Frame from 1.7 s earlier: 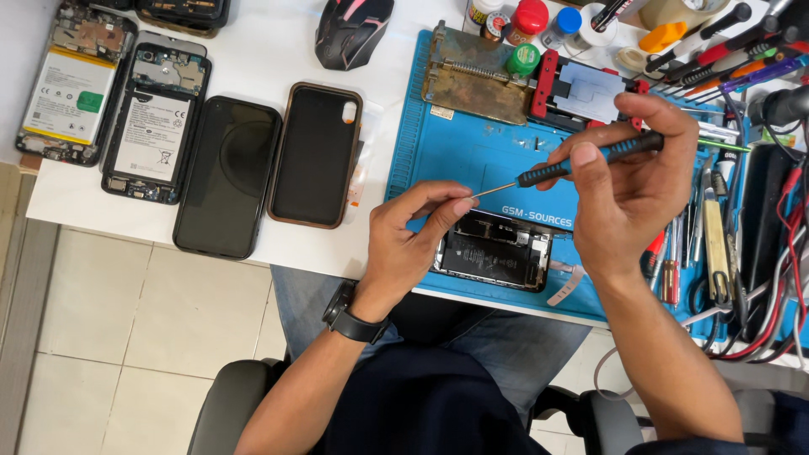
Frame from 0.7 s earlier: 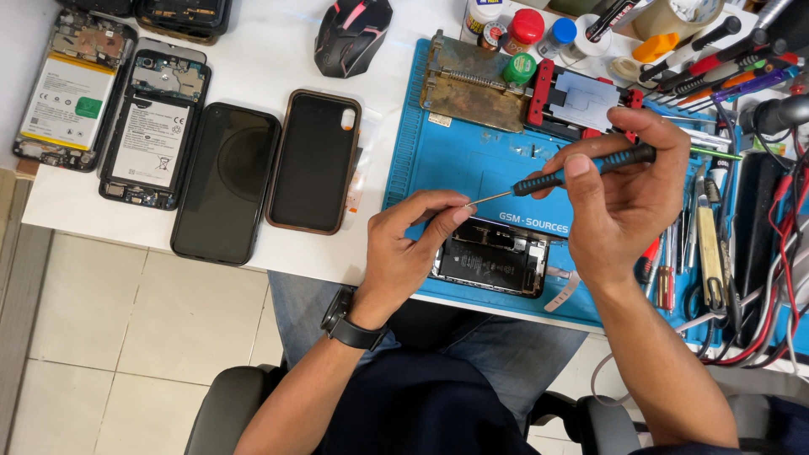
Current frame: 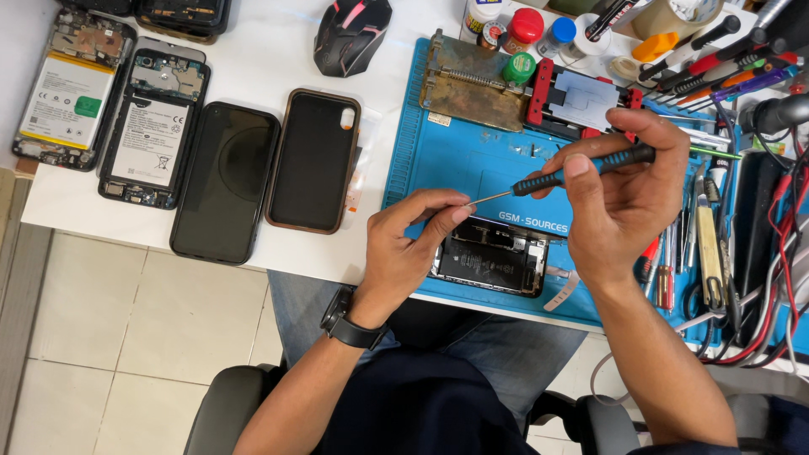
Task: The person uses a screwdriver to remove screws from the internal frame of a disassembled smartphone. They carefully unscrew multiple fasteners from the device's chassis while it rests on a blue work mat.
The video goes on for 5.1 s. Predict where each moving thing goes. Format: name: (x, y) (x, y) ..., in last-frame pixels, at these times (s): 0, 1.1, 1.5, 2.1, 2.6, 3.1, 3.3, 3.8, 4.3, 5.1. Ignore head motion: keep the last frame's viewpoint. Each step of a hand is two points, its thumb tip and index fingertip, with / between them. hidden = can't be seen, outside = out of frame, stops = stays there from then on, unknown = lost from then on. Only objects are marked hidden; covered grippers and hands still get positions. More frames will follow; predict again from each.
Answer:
black and blue precision screwdriver: (569, 172) (527, 247) (507, 232) (504, 229) (505, 227) (501, 220) (498, 213) hidden hidden hidden
opened smartphone's display panel: (503, 226) (506, 219) (489, 209) (484, 206) (481, 204) (490, 206) (487, 206) hidden hidden hidden
left hand: (465, 214)/(468, 202) (454, 200)/(469, 198) (454, 193)/(467, 188) (453, 193)/(467, 187) (453, 193)/(466, 186) (454, 197)/(467, 196) (455, 197)/(469, 196) (454, 197)/(463, 190) (453, 196)/(463, 188) (449, 196)/(457, 188)
right hand: (579, 154)/(615, 124) (521, 246)/(555, 228) (496, 227)/(521, 206) (494, 222)/(515, 199) (489, 220)/(512, 197) (486, 227)/(490, 192) (480, 227)/(480, 182) (476, 215)/(463, 185) (464, 220)/(462, 186) (457, 223)/(455, 189)

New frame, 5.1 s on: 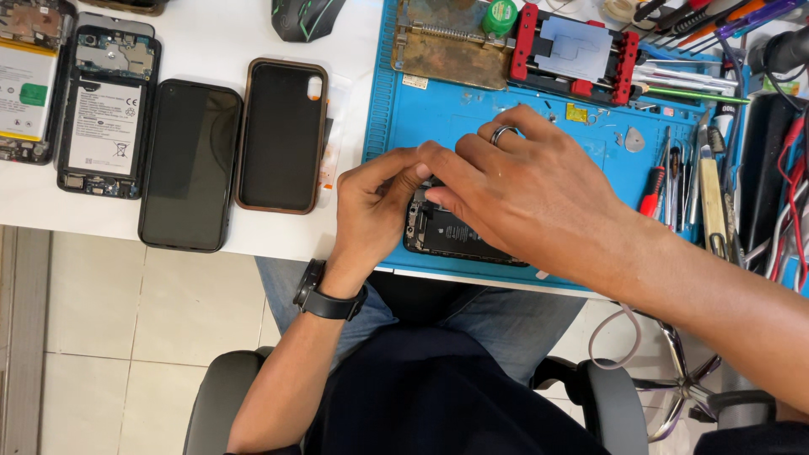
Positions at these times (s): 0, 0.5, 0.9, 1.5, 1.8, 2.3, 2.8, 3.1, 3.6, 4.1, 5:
black and blue precision screwdriver: hidden (455, 186) (453, 182) (460, 182) (554, 155) (527, 72) (539, 85) (555, 124) (557, 132) (561, 137) (559, 140)
left hand: (427, 165)/(435, 156) (430, 164)/(439, 157) (430, 163)/(440, 158) (432, 163)/(444, 157) (431, 171)/(444, 169) (426, 184)/(442, 176) (443, 183)/(446, 172) (445, 180)/(443, 158) (454, 184)/(454, 166) stops
right hand: (433, 194)/(427, 156) (443, 197)/(411, 142) (440, 192)/(413, 141) (446, 194)/(423, 136) (536, 163)/(558, 117) (510, 74)/(545, 10) (535, 78)/(578, 10) (564, 105)/(616, 49) (567, 117)/(621, 58) (572, 120)/(624, 65) (570, 123)/(625, 72)

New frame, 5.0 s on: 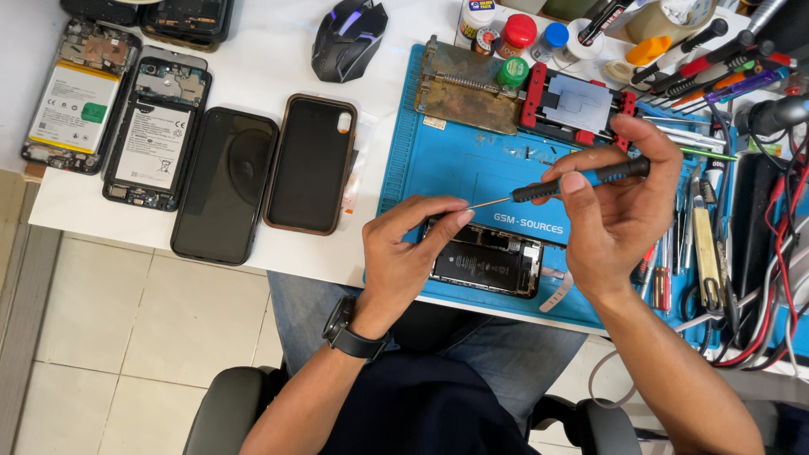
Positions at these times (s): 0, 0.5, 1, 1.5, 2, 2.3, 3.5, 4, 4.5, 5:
black and blue precision screwdriver: (562, 185) (563, 186) (585, 265) (510, 246) (528, 266) (487, 238) (483, 228) (472, 228) (468, 223) (457, 221)
opened smartphone's display panel: (503, 234) (502, 235) (506, 232) (492, 228) (490, 227) (482, 224) (474, 221) (470, 220) (464, 218) (455, 215)
left hand: (466, 218)/(466, 206) (466, 220)/(464, 204) (448, 214)/(459, 209) (450, 206)/(457, 202) (445, 212)/(456, 205) stops
right hand: (573, 171)/(621, 132) (573, 171)/(621, 131) (588, 260)/(658, 236) (497, 233)/(555, 217) (522, 257)/(587, 243) (466, 223)/(500, 207) (461, 217)/(491, 196) (460, 227)/(468, 200) (454, 222)/(457, 193) (443, 233)/(432, 172)

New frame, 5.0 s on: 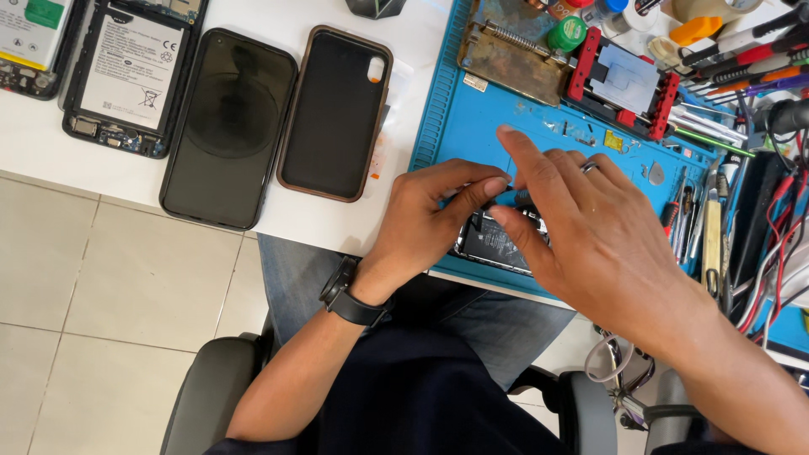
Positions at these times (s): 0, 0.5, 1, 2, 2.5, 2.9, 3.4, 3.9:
black and blue precision screwdriver: (522, 200) (526, 203) (528, 203) (524, 204) (529, 206) (742, 350) (486, 261) (504, 298)
opened smartphone's display panel: (512, 192) (515, 193) (514, 193) (508, 197) (508, 195) (567, 209) (569, 209) (573, 218)
right hand: (500, 212)/(501, 140) (505, 209)/(502, 146) (501, 212)/(496, 156) (505, 215)/(497, 153) (510, 216)/(508, 153) (737, 313)/(747, 313) (504, 270)/(478, 215) (504, 293)/(494, 245)

